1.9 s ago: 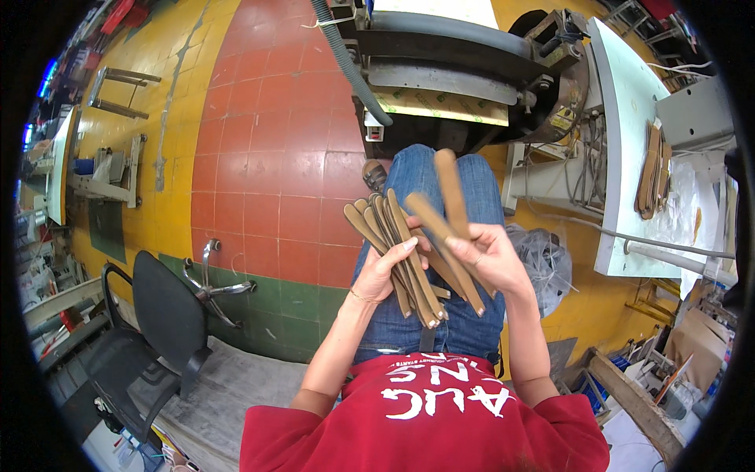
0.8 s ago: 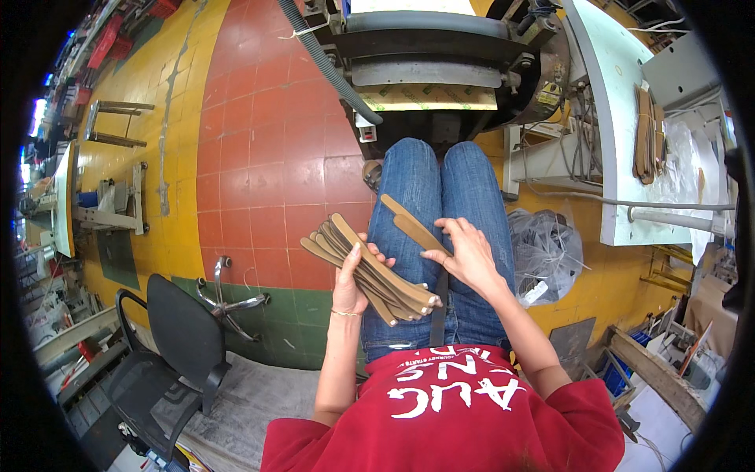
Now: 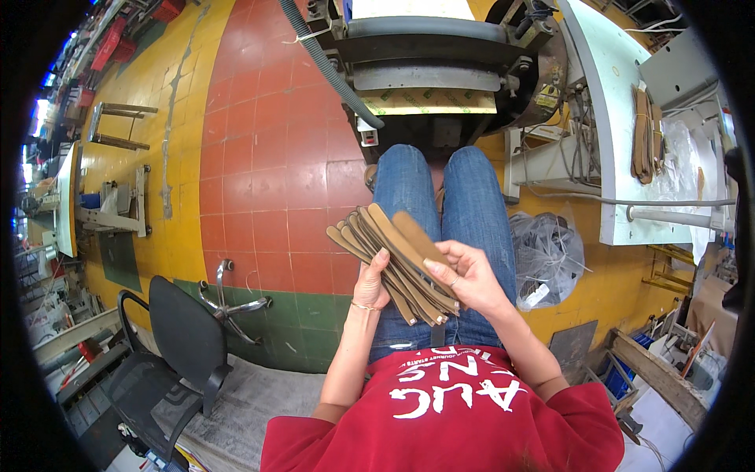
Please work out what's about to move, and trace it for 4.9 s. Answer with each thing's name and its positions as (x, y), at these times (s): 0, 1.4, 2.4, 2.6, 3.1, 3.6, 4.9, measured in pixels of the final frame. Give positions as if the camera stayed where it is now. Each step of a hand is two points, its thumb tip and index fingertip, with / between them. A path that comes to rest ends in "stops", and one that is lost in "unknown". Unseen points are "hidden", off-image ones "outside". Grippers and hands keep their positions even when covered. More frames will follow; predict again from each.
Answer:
bundle of brown leather strips: (395, 265) (424, 274) (468, 316) stops
left hand: (385, 250)/(390, 236) (441, 255)/(447, 241) (476, 288)/(491, 291) (472, 292)/(482, 297) (469, 295)/(479, 293) (453, 292)/(467, 286) (465, 296)/(458, 262)
right hand: (431, 264)/(423, 253) (453, 262)/(473, 201) (475, 263)/(479, 236) (478, 262)/(482, 231) (477, 271)/(511, 216) (471, 275)/(502, 229) (473, 270)/(478, 239)

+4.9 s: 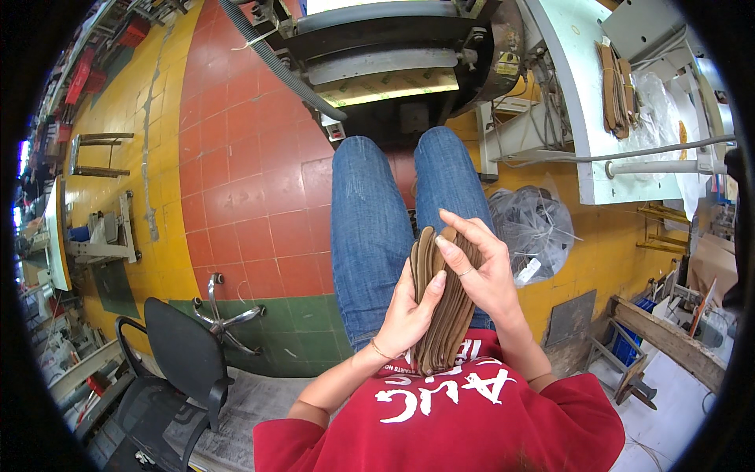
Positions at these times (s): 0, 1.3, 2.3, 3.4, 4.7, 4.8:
bundle of brown leather strips: (445, 301) (445, 308) (436, 287) (445, 279) (456, 192) (467, 160)
left hand: (440, 275)/(430, 242) (441, 274)/(439, 252) (455, 275)/(461, 248) (460, 299)/(479, 272) (445, 234)/(439, 193) (449, 199)/(430, 149)
right hand: (443, 247)/(446, 215) (435, 257)/(433, 237) (438, 239)/(434, 208) (432, 253)/(416, 227) (453, 179)/(415, 128) (479, 109)/(444, 48)

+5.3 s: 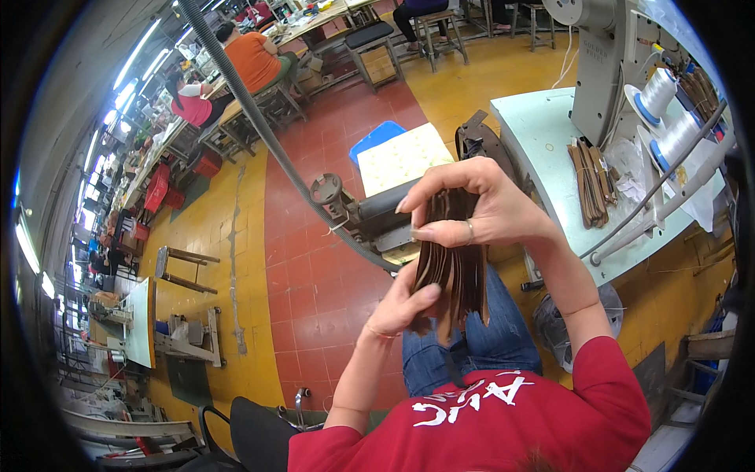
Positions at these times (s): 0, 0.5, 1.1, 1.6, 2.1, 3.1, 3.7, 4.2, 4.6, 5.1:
bundle of brown leather strips: (453, 260) (466, 256) (474, 276) (470, 298) (435, 280) (424, 287) (409, 293) (418, 313) (406, 309) (391, 310)
left hand: (440, 284)/(446, 264) (480, 293)/(461, 271) (479, 308)/(469, 274) (491, 305)/(500, 283) (425, 259)/(439, 245) (395, 271)/(407, 263) (384, 285)/(393, 273) (404, 297)/(410, 294) (397, 300)/(405, 290) (384, 296)/(391, 297)
right hand: (428, 237)/(406, 216) (438, 228)/(421, 209) (454, 265)/(439, 245) (436, 286)/(412, 264) (458, 233)/(456, 202) (473, 284)/(485, 270) (452, 324)/(462, 305) (445, 337)/(439, 292) (432, 336)/(427, 298) (479, 241)/(484, 232)

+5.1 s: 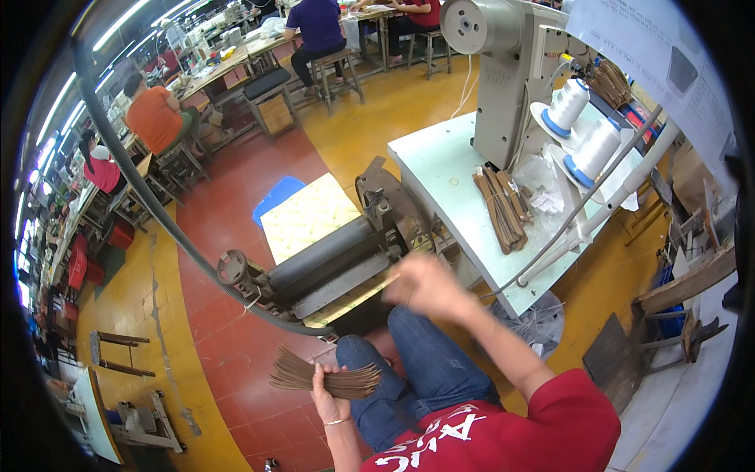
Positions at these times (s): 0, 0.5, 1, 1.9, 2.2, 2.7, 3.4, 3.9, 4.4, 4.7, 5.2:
bundle of brown leather strips: (327, 379) (327, 377) (361, 356) (391, 351) (384, 354) (382, 359) (416, 373) (381, 361) (374, 367) (385, 376) (375, 370)
small rubber band: (454, 178) (458, 178) (381, 345) (416, 342) (414, 355) hidden hidden (408, 324) (414, 321) (417, 319) (422, 316)
left hand: (316, 366)/(322, 366) (325, 366)/(328, 369) (373, 352)/(372, 342) (407, 347)/(408, 351) (405, 355)/(405, 357) (399, 356)/(388, 344) (385, 403)/(449, 363) (408, 361)/(407, 349) (393, 369)/(399, 352) (401, 384)/(415, 363) (403, 372)/(401, 355)
right hand: (397, 296)/(400, 284) (448, 181)/(458, 183) (382, 344)/(379, 336) (418, 332)/(438, 325) (420, 367)/(435, 359) (394, 377)/(396, 334) (411, 376)/(373, 307) (396, 354)/(389, 306) (406, 345)/(403, 347) (398, 360)/(395, 352) (417, 317)/(409, 299)

